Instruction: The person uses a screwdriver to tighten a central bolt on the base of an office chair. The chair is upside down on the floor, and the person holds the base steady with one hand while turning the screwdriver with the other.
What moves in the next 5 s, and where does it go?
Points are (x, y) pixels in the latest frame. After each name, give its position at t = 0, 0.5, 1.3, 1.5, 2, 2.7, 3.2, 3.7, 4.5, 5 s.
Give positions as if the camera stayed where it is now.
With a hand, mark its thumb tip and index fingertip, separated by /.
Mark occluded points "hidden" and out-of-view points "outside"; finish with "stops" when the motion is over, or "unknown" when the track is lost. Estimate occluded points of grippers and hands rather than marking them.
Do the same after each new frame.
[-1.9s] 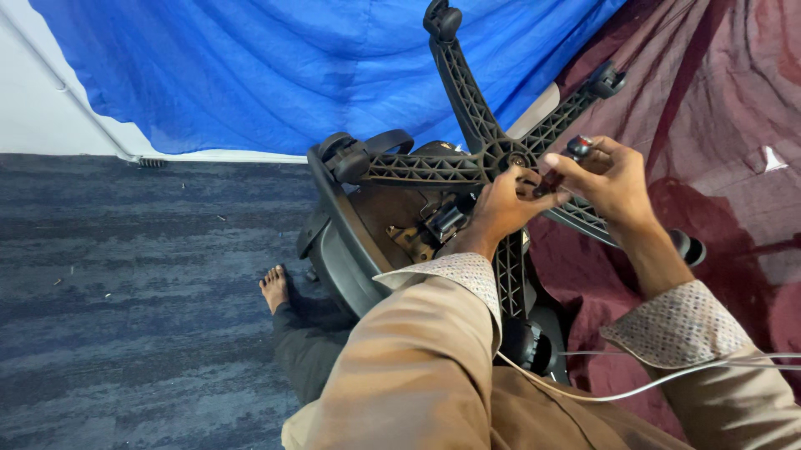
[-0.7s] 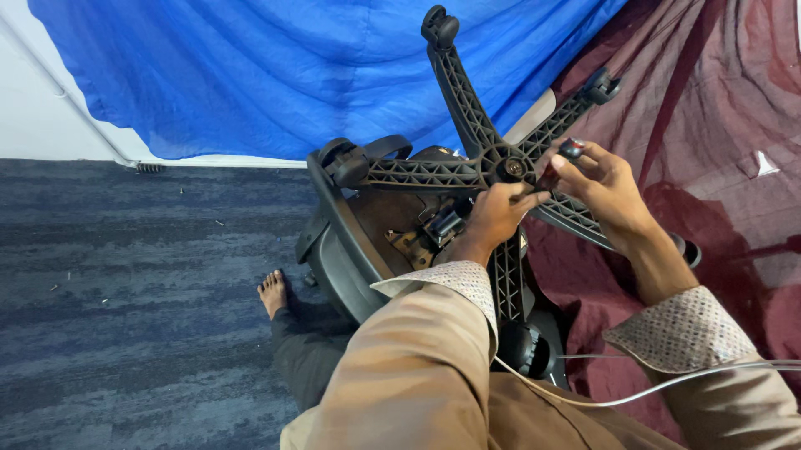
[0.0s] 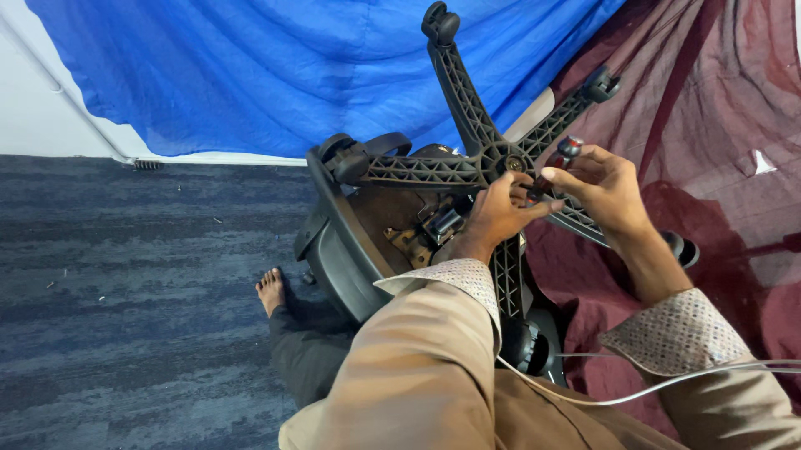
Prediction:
left hand: (554, 207)/(525, 185) (552, 201)/(529, 183) (550, 201)/(537, 193) (551, 213)/(527, 194) (539, 194)/(526, 191) (527, 213)/(516, 186) (548, 198)/(533, 186) (545, 198)/(529, 181) stops
right hand: (550, 171)/(558, 155) (548, 168)/(552, 157) (556, 170)/(554, 155) (547, 179)/(549, 171) (550, 184)/(551, 167) (552, 171)/(564, 156) (558, 167)/(558, 146) (558, 165)/(557, 136) (551, 167)/(565, 152) (544, 170)/(550, 163)

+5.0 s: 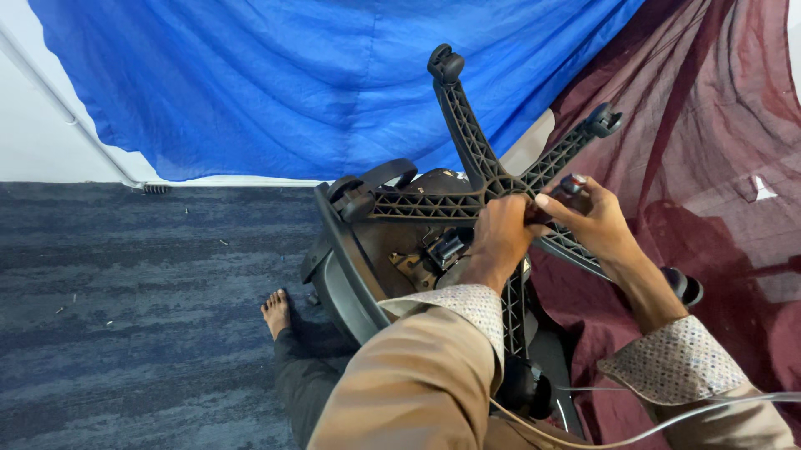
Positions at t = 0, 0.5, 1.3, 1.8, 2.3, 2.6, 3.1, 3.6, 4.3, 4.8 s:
red and black screwdriver: (544, 210) (538, 209) (537, 207) (537, 205) (534, 209) (535, 200) (543, 203) (542, 203) (538, 204) (560, 191)
left hand: (544, 231)/(530, 210) (542, 230)/(532, 207) (545, 231)/(524, 197) (546, 231)/(525, 201) (542, 236)/(521, 198) (533, 222)/(516, 190) (542, 219)/(530, 200) (543, 218)/(522, 196) (529, 232)/(519, 205) (516, 244)/(510, 223)
right hand: (542, 199)/(548, 191) (544, 197)/(552, 183) (540, 200)/(544, 185) (547, 199)/(554, 177) (546, 199)/(553, 177) (556, 192)/(558, 167) (558, 186)/(561, 165) (551, 191)/(548, 170) (544, 204)/(544, 179) (567, 183)/(576, 162)

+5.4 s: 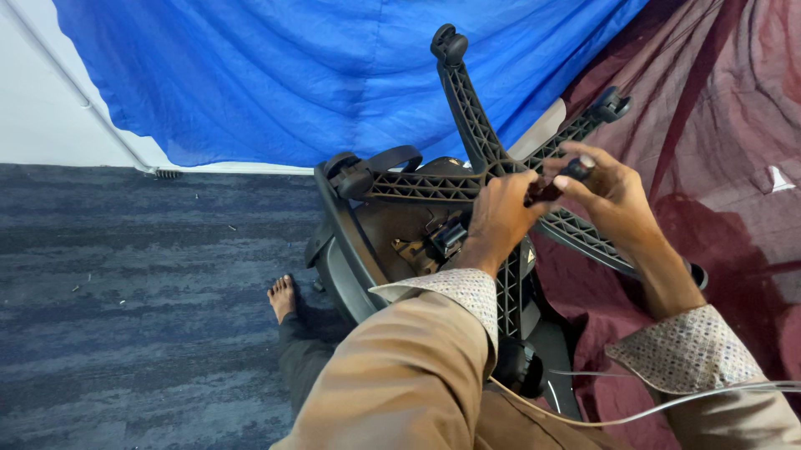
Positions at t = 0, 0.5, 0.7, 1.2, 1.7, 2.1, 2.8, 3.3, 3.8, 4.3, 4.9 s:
red and black screwdriver: (551, 190) (556, 189) (555, 195) (550, 191) (550, 193) (553, 192) (552, 190) (555, 193) (550, 194) (560, 193) (567, 192)
right hand: (562, 182)/(561, 150) (564, 186)/(564, 151) (554, 183)/(570, 171) (550, 185)/(566, 174) (546, 183)/(563, 179) (555, 186)/(565, 164) (548, 189)/(565, 174) (545, 191)/(558, 179) (554, 193)/(575, 176) (553, 187)/(574, 176) (564, 182)/(568, 166)

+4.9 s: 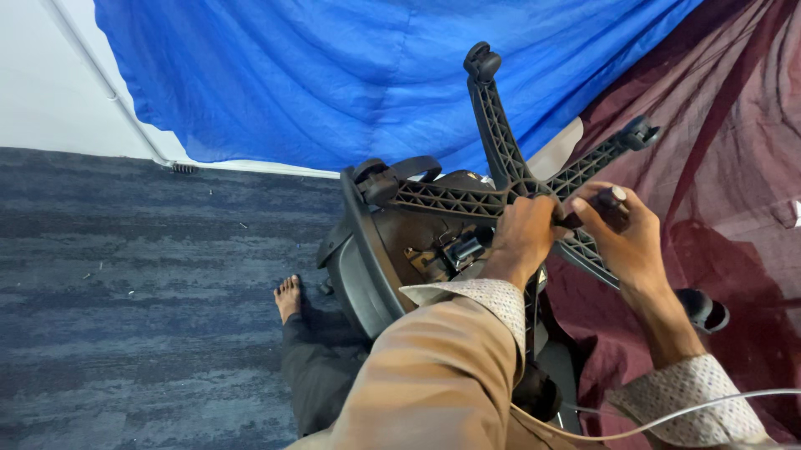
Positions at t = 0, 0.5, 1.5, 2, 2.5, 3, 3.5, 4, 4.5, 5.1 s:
red and black screwdriver: (581, 215) (577, 214) (568, 209) (571, 213) (570, 207) (572, 212) (568, 211) (594, 193) (616, 185) (614, 186)
left hand: (568, 231)/(559, 210) (569, 237)/(551, 220) (564, 232)/(549, 210) (569, 238)/(550, 216) (566, 228)/(549, 203) (564, 232)/(551, 210) (566, 229)/(552, 204) (542, 218)/(541, 211) (530, 237)/(533, 236) (539, 239)/(548, 219)
right hand: (579, 205)/(583, 190) (574, 202)/(580, 194) (561, 209)/(576, 199) (565, 207)/(583, 199) (564, 204)/(584, 193) (564, 206)/(574, 204) (562, 207)/(578, 202) (608, 184)/(615, 166) (638, 176)/(650, 158) (634, 171)/(646, 156)

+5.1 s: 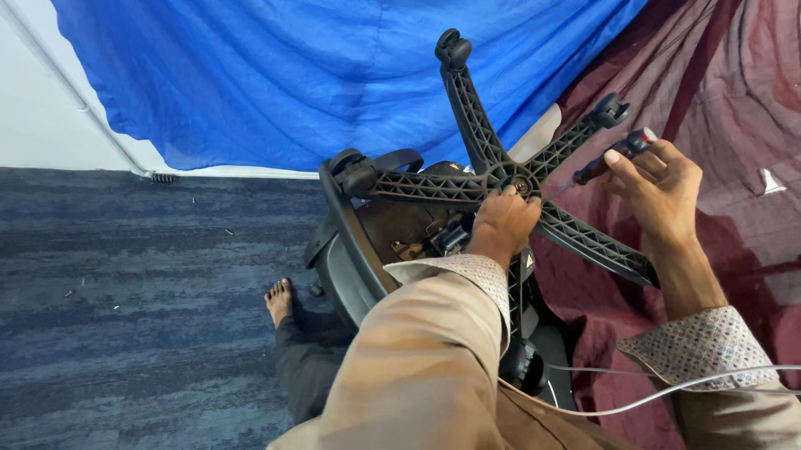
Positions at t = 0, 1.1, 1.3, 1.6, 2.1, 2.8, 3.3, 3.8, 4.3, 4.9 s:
red and black screwdriver: (593, 169) (548, 163) (552, 168) (551, 168) (552, 164) (569, 177) (551, 177) (531, 171) (542, 170) (545, 174)
left hand: (524, 228)/(532, 207) (552, 174)/(541, 156) (550, 180)/(543, 159) (553, 182)/(541, 159) (555, 181)/(538, 155) (551, 187)/(533, 171) (543, 201)/(532, 179) (540, 188)/(519, 173) (553, 187)/(525, 176) (557, 183)/(538, 181)
right hand: (611, 153)/(621, 138) (561, 152)/(564, 128) (554, 163)/(562, 137) (552, 165)/(560, 130) (566, 163)/(573, 127) (568, 173)/(582, 163) (546, 170)/(568, 176) (523, 168)/(541, 151) (535, 164)/(554, 149) (536, 166)/(549, 155)

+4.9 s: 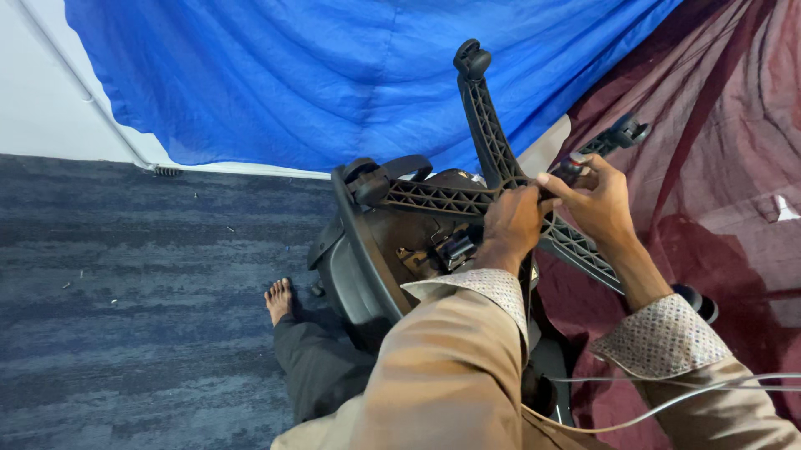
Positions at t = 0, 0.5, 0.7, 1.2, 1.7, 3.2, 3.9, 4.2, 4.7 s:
left hand: (564, 195)/(544, 193) (561, 197)/(541, 189) (561, 199)/(545, 198) (563, 199)/(542, 199) (558, 200)/(533, 190) (562, 197)/(546, 184) (552, 202)/(536, 178) (557, 193)/(545, 184) (560, 189)/(548, 183)
right hand: (544, 177)/(557, 168) (544, 176)/(559, 166) (556, 180)/(562, 149) (559, 182)/(561, 154) (564, 183)/(564, 159) (556, 160)/(565, 147) (555, 176)/(568, 152) (565, 171)/(570, 142) (564, 179)/(561, 146)

